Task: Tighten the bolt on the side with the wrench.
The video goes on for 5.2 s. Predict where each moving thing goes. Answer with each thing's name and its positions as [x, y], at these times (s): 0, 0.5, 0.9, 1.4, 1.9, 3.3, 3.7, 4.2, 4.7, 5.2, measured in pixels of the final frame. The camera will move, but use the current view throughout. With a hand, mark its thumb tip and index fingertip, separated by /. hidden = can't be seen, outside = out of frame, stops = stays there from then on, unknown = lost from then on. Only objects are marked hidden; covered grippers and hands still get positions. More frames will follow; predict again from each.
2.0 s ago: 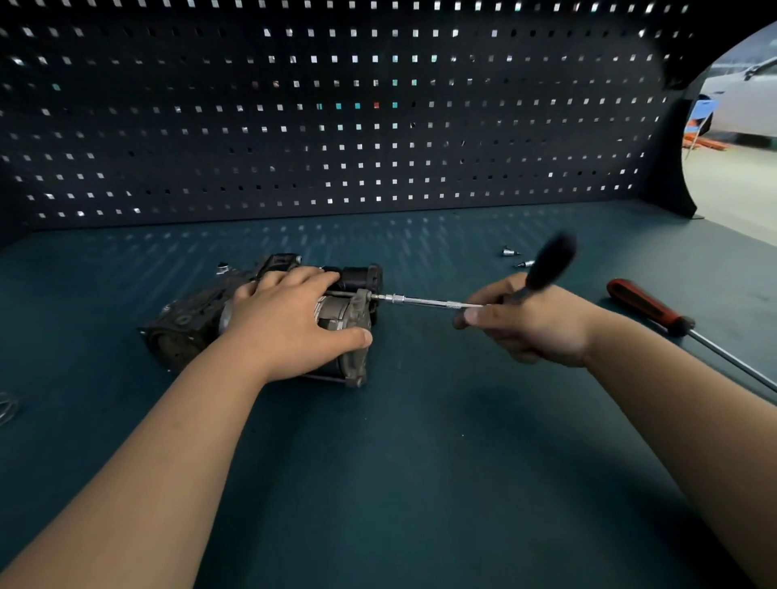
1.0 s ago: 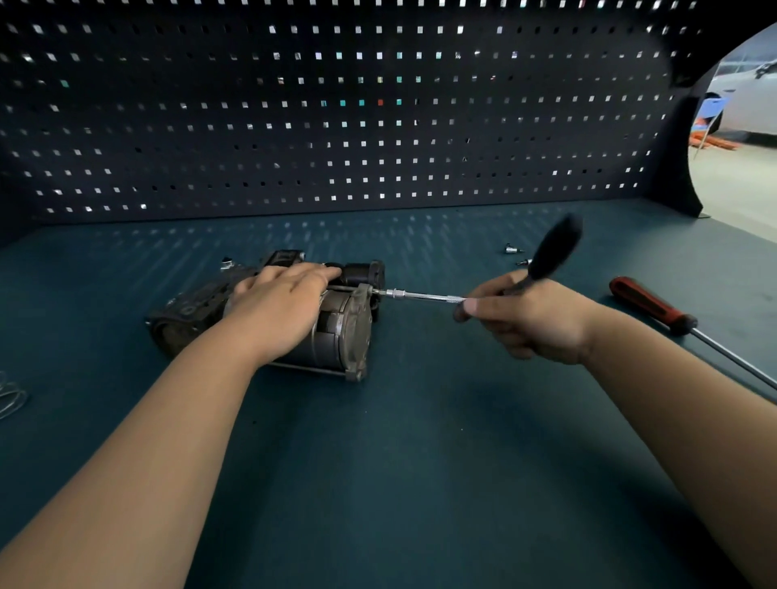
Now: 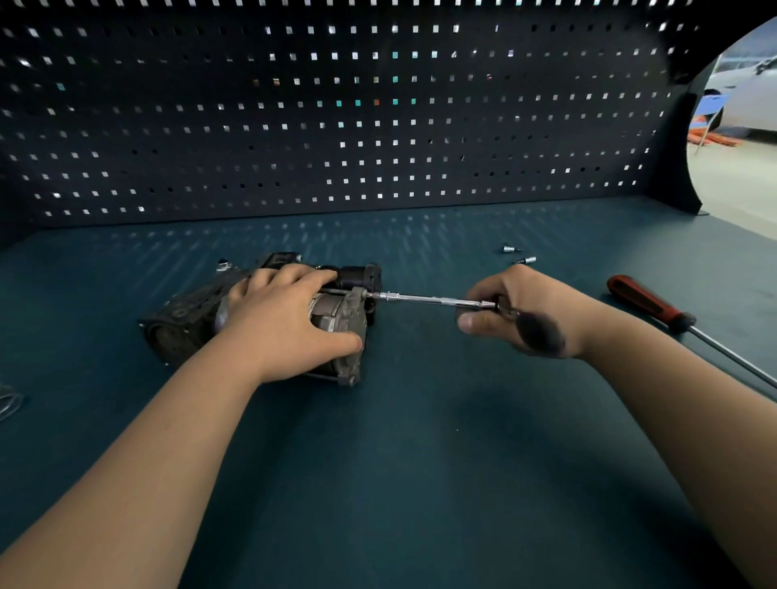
ratchet wrench with extension: [500, 306] [501, 331] [499, 362] [494, 366] [498, 359] [483, 375] [492, 387] [497, 378] [485, 380] [489, 384]
right hand: [455, 323]/[470, 331] [459, 340]/[471, 346] [456, 368]/[471, 384] [452, 367]/[461, 380] [457, 361]/[461, 371] [457, 373]/[466, 364] [459, 379]/[452, 371] [451, 391]/[486, 402] [459, 372]/[457, 355] [459, 381]/[461, 381]

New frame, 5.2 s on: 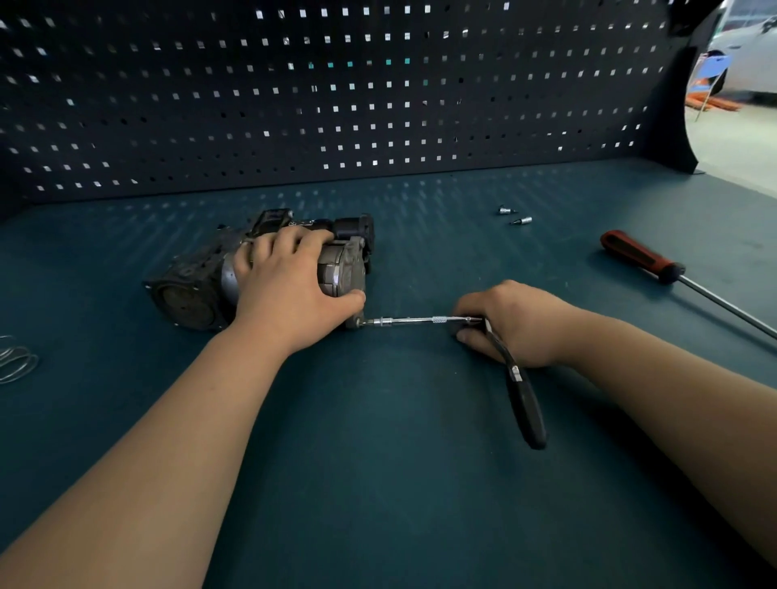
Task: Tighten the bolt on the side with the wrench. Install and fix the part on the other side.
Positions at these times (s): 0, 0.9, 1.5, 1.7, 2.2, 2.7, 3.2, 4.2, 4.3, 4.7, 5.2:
ratchet wrench with extension: [484, 324] [518, 299] [487, 293] [438, 373] stops
grey and black compressor assembly: [263, 271] [260, 270] [250, 287] [252, 288] [257, 282] [285, 273] [283, 272] [286, 269] [281, 269] [279, 290] [332, 310]
left hand: [360, 289]/[327, 227] [364, 296]/[330, 234] [294, 353]/[318, 266] [331, 328]/[322, 265] [309, 328]/[304, 259] [336, 321]/[301, 256] [349, 329]/[323, 268] [227, 240]/[240, 249] [223, 239]/[240, 257] [166, 267]/[219, 294] [149, 254]/[169, 270]
right hand: [457, 330]/[458, 331] [486, 323]/[505, 331] [494, 312]/[468, 282] [431, 268]/[419, 245] [324, 252]/[337, 260] [371, 242]/[369, 291] [340, 227]/[345, 266] [326, 195]/[288, 175] [305, 180]/[271, 177] [237, 202]/[243, 230] [256, 279]/[289, 293]

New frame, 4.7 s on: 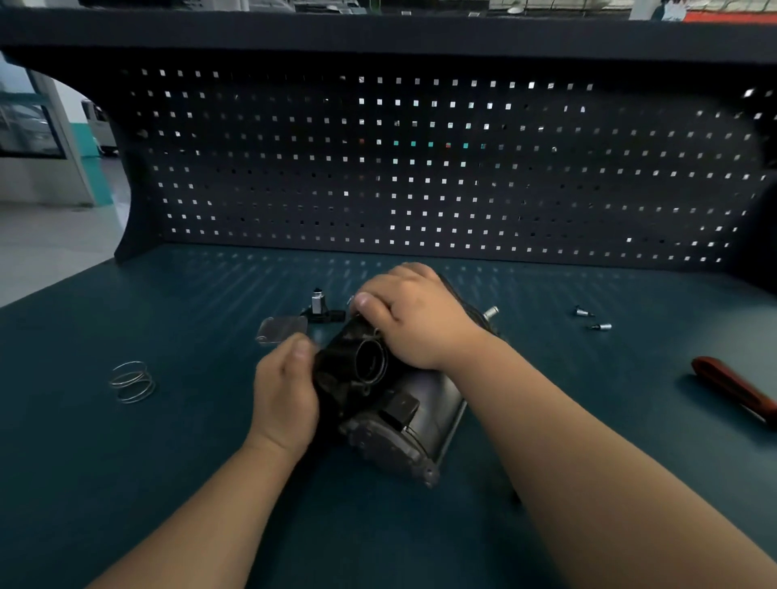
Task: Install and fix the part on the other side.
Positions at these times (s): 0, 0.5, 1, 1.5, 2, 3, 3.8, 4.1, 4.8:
grey and black compressor assembly: [398, 383] [425, 398] [442, 395] [437, 397] [437, 397] [436, 404] [440, 396] [441, 397] [443, 387]
small black solenoid valve: [319, 310] [319, 310] [320, 306] [349, 315] [367, 330] [391, 364] [379, 363] stops
square metal cover plate: [282, 329] [282, 329] [282, 329] [282, 329] [282, 329] [282, 329] [282, 329] [287, 328] [301, 326]
left hand: [300, 339]/[325, 363] [270, 314]/[281, 331] [328, 303]/[314, 306] [340, 302]/[361, 317] [342, 312]/[381, 332] [380, 363]/[386, 345] [331, 305]/[336, 310] [289, 339]/[281, 345] [365, 294]/[364, 292]
right hand: [360, 289]/[354, 309] [351, 350]/[377, 368] [373, 333]/[396, 350] [349, 325]/[361, 266] [372, 303]/[365, 300] [395, 336]/[393, 337] [397, 320]/[393, 333] [394, 328]/[391, 341] [390, 324]/[391, 334]

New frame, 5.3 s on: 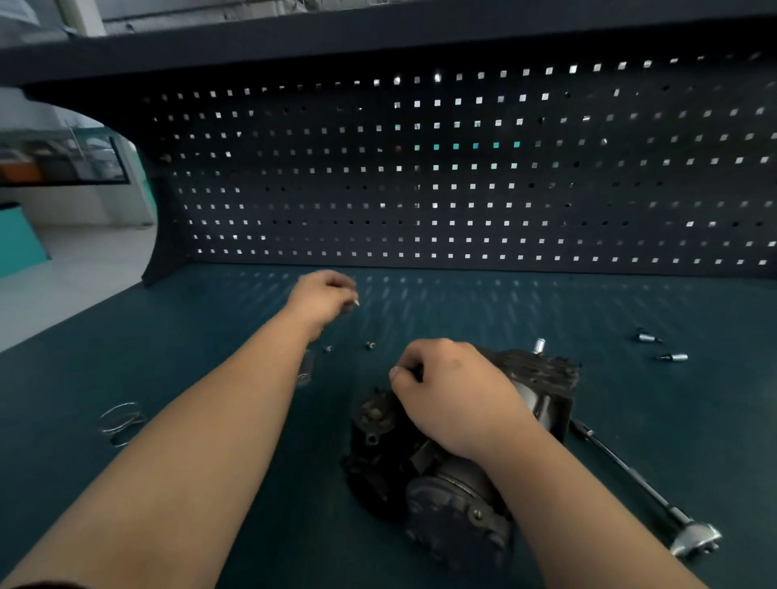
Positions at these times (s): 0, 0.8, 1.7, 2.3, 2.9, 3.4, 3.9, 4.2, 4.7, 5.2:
grey and black compressor assembly: [459, 449] [440, 464] [479, 508] [383, 463] [386, 475] [494, 476] stops
square metal cover plate: [305, 369] [264, 405] [337, 406] [309, 406] [278, 406] [278, 406] [293, 390] [269, 392] stops
left hand: [349, 294]/[354, 286] [294, 414]/[264, 401] [363, 417]/[323, 383] [349, 400]/[356, 414] [328, 402]/[341, 423] [268, 373]/[277, 383] [307, 392]/[291, 382] [272, 393]/[252, 384] [258, 390]/[249, 402] [288, 387]/[265, 378]
right hand: [392, 362]/[399, 377] [394, 375]/[406, 395] [408, 411]/[438, 441] [454, 358]/[481, 334] [472, 356]/[463, 366] [518, 362]/[510, 348] [532, 368]/[515, 355] [533, 367]/[514, 352] [539, 373]/[519, 357] [539, 373]/[520, 357]

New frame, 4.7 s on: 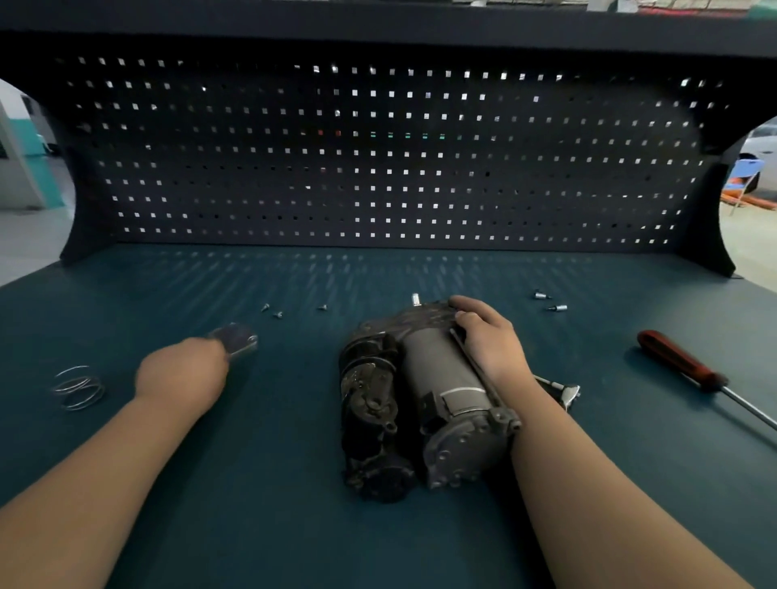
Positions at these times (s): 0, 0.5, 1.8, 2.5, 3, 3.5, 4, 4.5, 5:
grey and black compressor assembly: [421, 396] [426, 396] [427, 394] [430, 398] [417, 406] [404, 400] [351, 444] [377, 431] [497, 382]
square metal cover plate: [232, 341] [229, 345] [168, 315] hidden hidden [233, 383] stops
left hand: [217, 349]/[207, 361] [246, 345]/[220, 341] [126, 302]/[139, 329] [296, 325]/[290, 324] [339, 295]/[300, 292] [363, 302]/[352, 328] [318, 371]/[313, 378] [330, 358]/[319, 371] [285, 372]/[305, 356]
right hand: [458, 314]/[443, 302] [458, 313]/[444, 301] [462, 315]/[445, 300] [459, 315]/[452, 310] [453, 316]/[444, 314] [441, 305]/[442, 300] [396, 334]/[404, 313] [442, 308]/[435, 308] [535, 322]/[526, 328]

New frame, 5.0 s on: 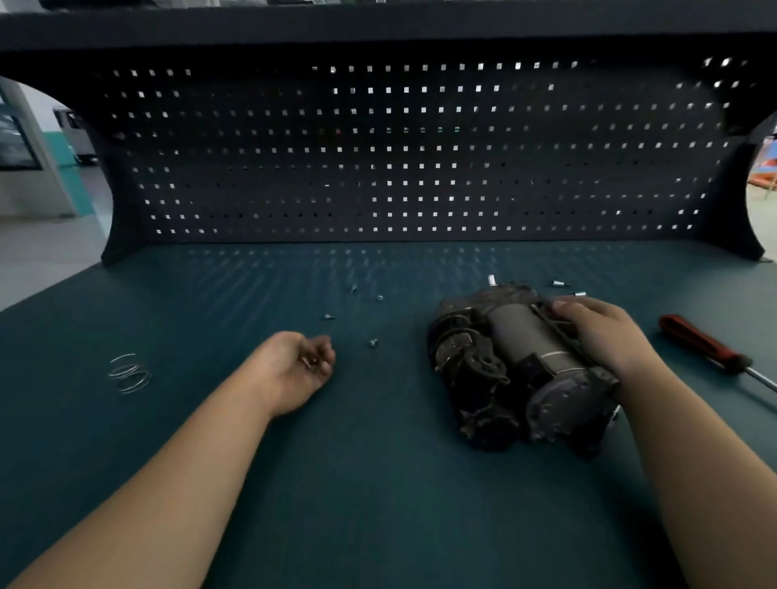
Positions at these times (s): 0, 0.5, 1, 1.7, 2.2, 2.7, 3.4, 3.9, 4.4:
grey and black compressor assembly: [516, 364] [519, 367] [513, 367] [515, 394] [515, 394] [519, 373] [511, 376] stops
small black solenoid valve: [483, 364] [483, 364] [483, 364] hidden hidden [480, 354] [476, 354] [473, 351] [471, 348]
thin silver screw: [308, 362] hidden hidden hidden [463, 338] [509, 368] [502, 371] [496, 369] [490, 364]
left hand: [313, 357]/[332, 342] [355, 332]/[355, 336] [376, 304]/[374, 303] [478, 334]/[500, 315] [447, 331]/[462, 333] [505, 382]/[482, 332] [487, 378]/[473, 342] [483, 373]/[472, 349] [491, 368]/[476, 341]
right hand: [553, 305]/[544, 311] [542, 309]/[530, 307] [545, 307]/[534, 304] [470, 358]/[451, 323] [472, 328]/[465, 331] [509, 354]/[501, 365] [497, 363]/[492, 365] [488, 363]/[504, 374] [488, 359]/[522, 375]

